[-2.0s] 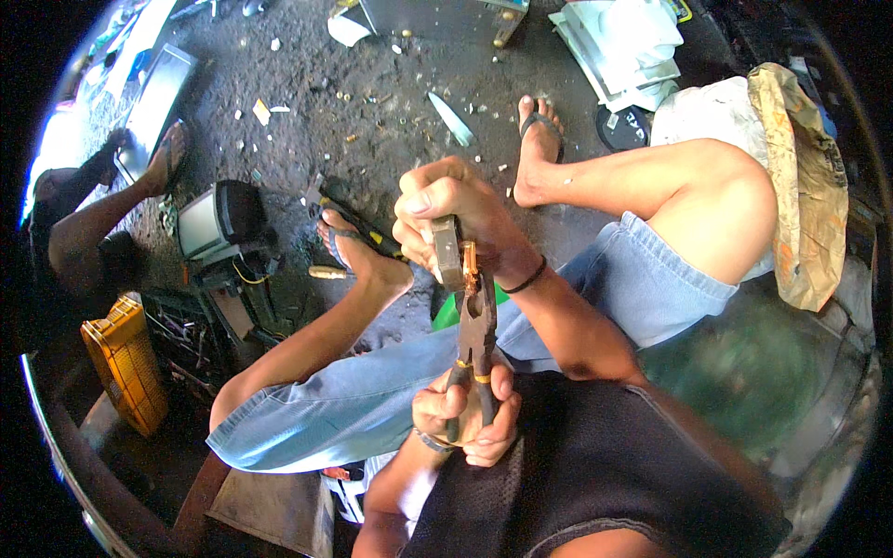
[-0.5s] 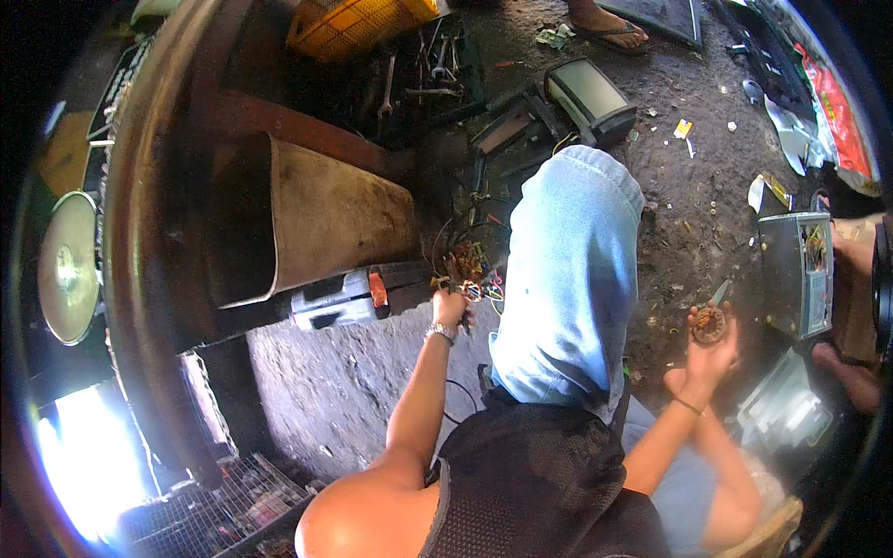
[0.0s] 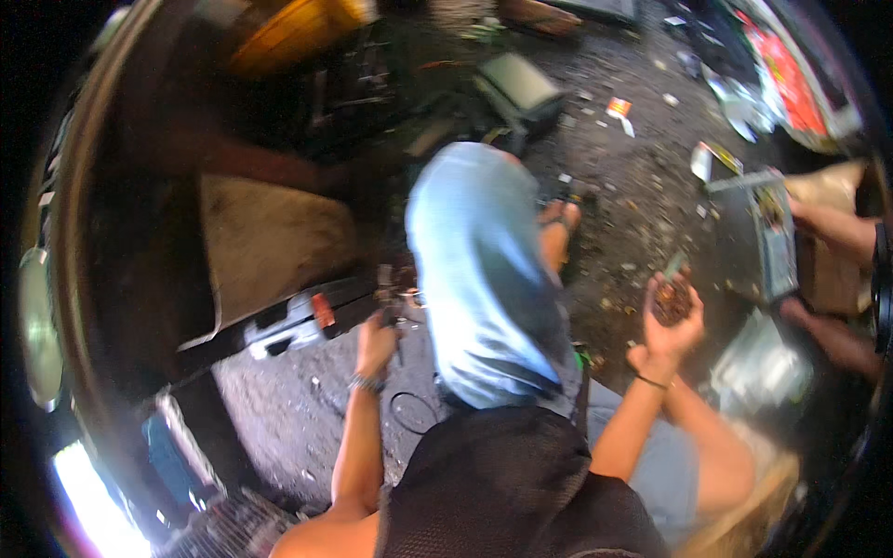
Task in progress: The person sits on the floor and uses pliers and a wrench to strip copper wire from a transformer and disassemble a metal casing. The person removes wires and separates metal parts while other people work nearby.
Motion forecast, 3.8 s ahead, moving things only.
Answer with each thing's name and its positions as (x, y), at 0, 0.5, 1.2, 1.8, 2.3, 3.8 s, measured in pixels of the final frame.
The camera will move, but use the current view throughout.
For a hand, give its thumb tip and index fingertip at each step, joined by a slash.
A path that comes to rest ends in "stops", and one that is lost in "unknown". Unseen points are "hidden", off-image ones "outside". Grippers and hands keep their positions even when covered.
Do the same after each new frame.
pliers with dark handles: (385, 296) (597, 337) (635, 347) (618, 370) (608, 360) (629, 450)
round metal core with copper windings: (671, 300) (682, 304) (683, 325) (672, 347) (657, 318) (592, 289)
copper wire clump: hidden hidden hidden hidden (647, 329) (681, 416)
left hand: (396, 330)/(395, 313) (585, 398)/(593, 347) (603, 403)/(631, 369) (604, 384)/(592, 389) (581, 391)/(573, 384) (582, 480)/(583, 466)
right hand: (692, 291)/(684, 270) (714, 300)/(700, 279) (703, 311)/(693, 299) (687, 328)/(663, 318) (682, 291)/(661, 317) (613, 264)/(601, 273)

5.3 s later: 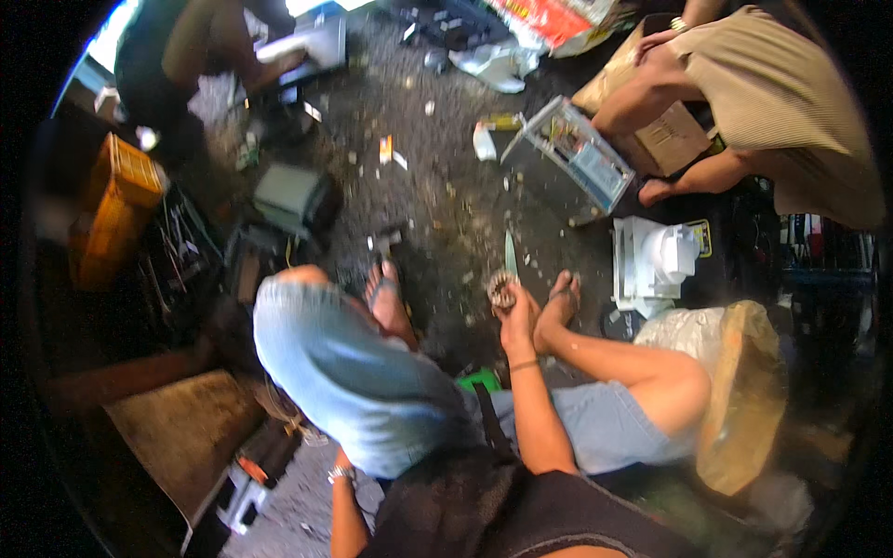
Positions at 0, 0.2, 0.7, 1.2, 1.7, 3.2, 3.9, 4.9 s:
round metal core with copper windings: (502, 290) (503, 313) (433, 237) (495, 99) hidden hidden hidden hidden
black and white metal casing: (251, 265) (251, 265) (251, 265) (251, 265) (251, 265) (253, 257) (354, 110) (581, 223)
right hand: (519, 284)/(514, 284) (490, 303)/(492, 315) (450, 210)/(449, 221) (509, 92)/(498, 90) (481, 284)/(479, 282) (558, 282)/(565, 284) (526, 211)/(486, 197) (567, 240)/(571, 231)

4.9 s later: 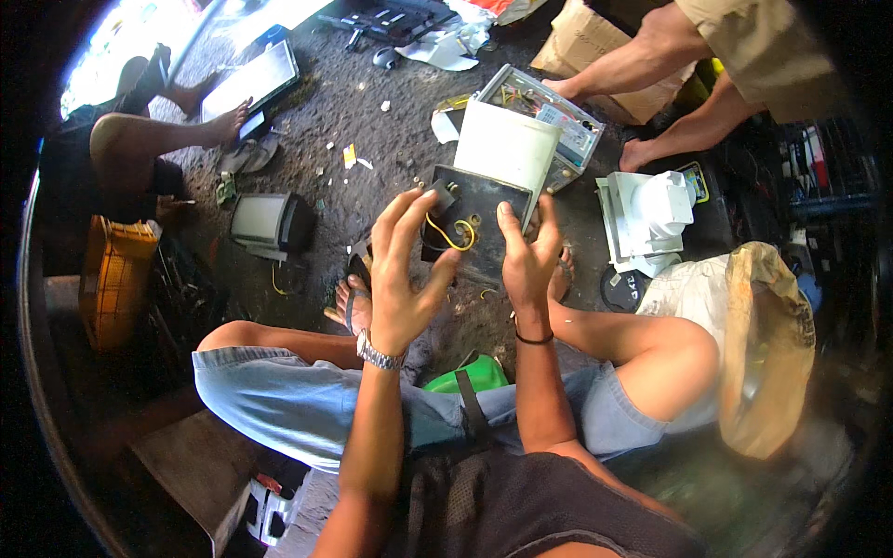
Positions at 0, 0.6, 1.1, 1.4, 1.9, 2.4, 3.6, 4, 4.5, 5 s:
black and white metal casing: (488, 181) (428, 208) (450, 201) (467, 201) (464, 210) (442, 247) (447, 251) (448, 246) (440, 246) (428, 253)
yellow wire with connector: (449, 233) (427, 251) (431, 249) (433, 242) (437, 246) (426, 281) (433, 287) (438, 294) (431, 284) (407, 285)
left hand: (448, 252)/(436, 202) (410, 239)/(405, 244) (424, 247)/(417, 247) (426, 250)/(417, 245) (427, 250)/(424, 233) (424, 281)/(421, 273) (430, 280)/(430, 276) (435, 288)/(434, 285) (431, 280)/(427, 278) (405, 286)/(398, 281)
right hand: (507, 204)/(512, 193) (462, 212)/(476, 191) (481, 209)/(485, 203) (492, 205)/(488, 210) (487, 207)/(484, 212) (460, 246)/(464, 249) (465, 251)/(469, 251) (464, 251)/(471, 251) (456, 249)/(461, 249) (443, 257)/(451, 254)

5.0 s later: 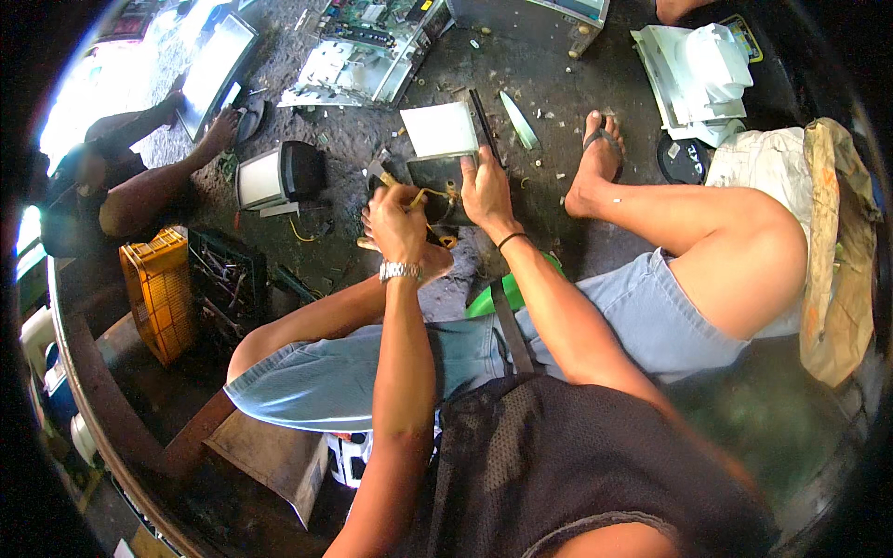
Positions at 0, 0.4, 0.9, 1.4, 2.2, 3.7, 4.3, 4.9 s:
pliers with dark handles: hidden hidden hidden hidden hidden hidden (392, 209) (371, 209)
black and white metal casing: (441, 156) (442, 156) (444, 153) (451, 153) (449, 156) (455, 129) stops
yellow wire with connector: (430, 197) (439, 192) (436, 185) (445, 195) (459, 211) (481, 146) (482, 156) (487, 158)
left hand: (427, 198)/(418, 194) (436, 196)/(431, 186) (434, 192)/(432, 176) (458, 202)/(457, 197) (469, 222)/(452, 225) (484, 238)/(473, 213) (419, 224)/(389, 227) (388, 212)/(381, 195)
right hand: (461, 156)/(473, 149) (463, 155)/(472, 152) (464, 149)/(473, 151) (470, 151)/(481, 147) (469, 149)/(478, 151) (482, 131)/(485, 131) (488, 140)/(486, 131) (495, 140)/(490, 131)

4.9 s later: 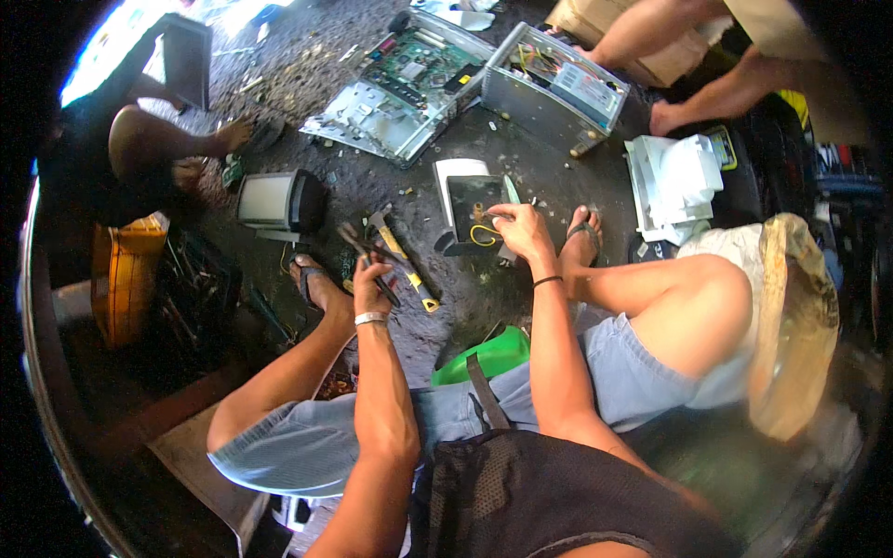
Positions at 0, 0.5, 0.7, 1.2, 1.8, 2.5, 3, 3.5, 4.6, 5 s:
pliers with dark handles: (366, 258) (414, 210) (431, 211) (436, 220) (441, 217) (441, 223) (428, 226) (394, 195) (436, 204) (429, 237)
black and white metal casing: (470, 204) (470, 204) (470, 204) (470, 204) (470, 204) (470, 204) (470, 204) (470, 204) (470, 204) (451, 205)
yellow wire with connector: (484, 233) (468, 230) (473, 232) (473, 234) (468, 238) (467, 243) (457, 245) (481, 173) hidden hidden
left hand: (382, 265)/(377, 247) (397, 248)/(416, 209) (396, 251)/(425, 212) (423, 240)/(438, 218) (436, 245)/(436, 226) (413, 230)/(414, 204) (404, 231)/(402, 218) (423, 215)/(401, 214) (459, 219)/(437, 213) (459, 253)/(453, 248)
right hand: (496, 218)/(491, 209) (490, 218)/(489, 213) (493, 218)/(491, 212) (494, 216)/(493, 213) (484, 217)/(482, 214) (482, 218)/(480, 218) (475, 223)/(476, 222) (492, 176)/(488, 172) (484, 160)/(498, 161) (472, 190)/(476, 200)

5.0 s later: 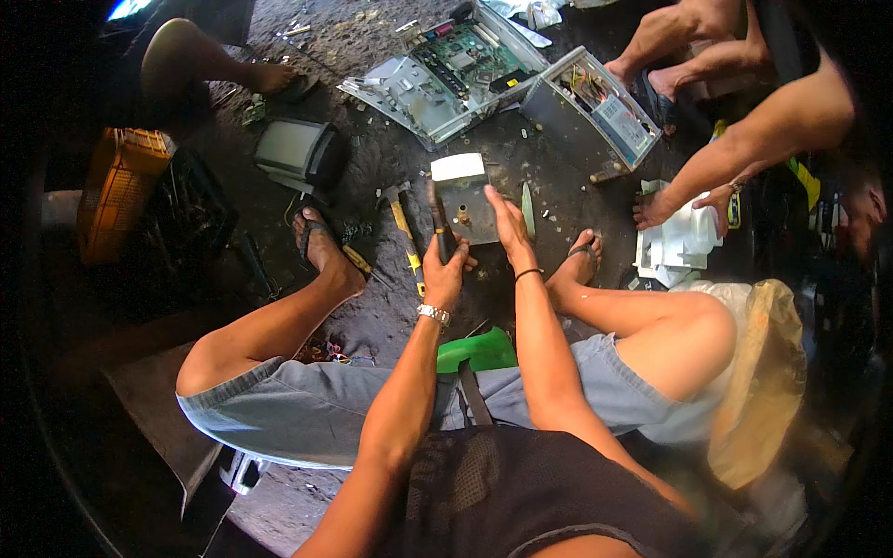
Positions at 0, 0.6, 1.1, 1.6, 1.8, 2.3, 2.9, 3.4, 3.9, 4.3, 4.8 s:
pliers with dark handles: (438, 223) (413, 281) (436, 259) (433, 257) (439, 255) (425, 274) (424, 274) (444, 273) (440, 283) (432, 285) (416, 304)
black and white metal casing: (465, 198) (443, 208) (438, 208) (434, 209) (437, 205) (419, 210) (497, 193) (519, 199) (506, 208) (506, 222) (503, 224)
left hand: (464, 245)/(458, 239) (405, 315)/(401, 295) (429, 292)/(422, 273) (431, 281)/(421, 269) (431, 277)/(421, 256) (427, 298)/(420, 285) (419, 301)/(411, 276) (433, 301)/(434, 289) (432, 302)/(430, 291) (427, 299)/(418, 286) (480, 266)/(481, 244)
right hand: (490, 188)/(487, 199) (459, 227)/(475, 205) (463, 227)/(470, 196) (456, 227)/(465, 194) (459, 225)/(468, 193) (445, 226)/(456, 202) (510, 210)/(511, 207) (529, 218)/(529, 221) (472, 236)/(496, 218) (476, 241)/(493, 231) (509, 211)/(517, 227)

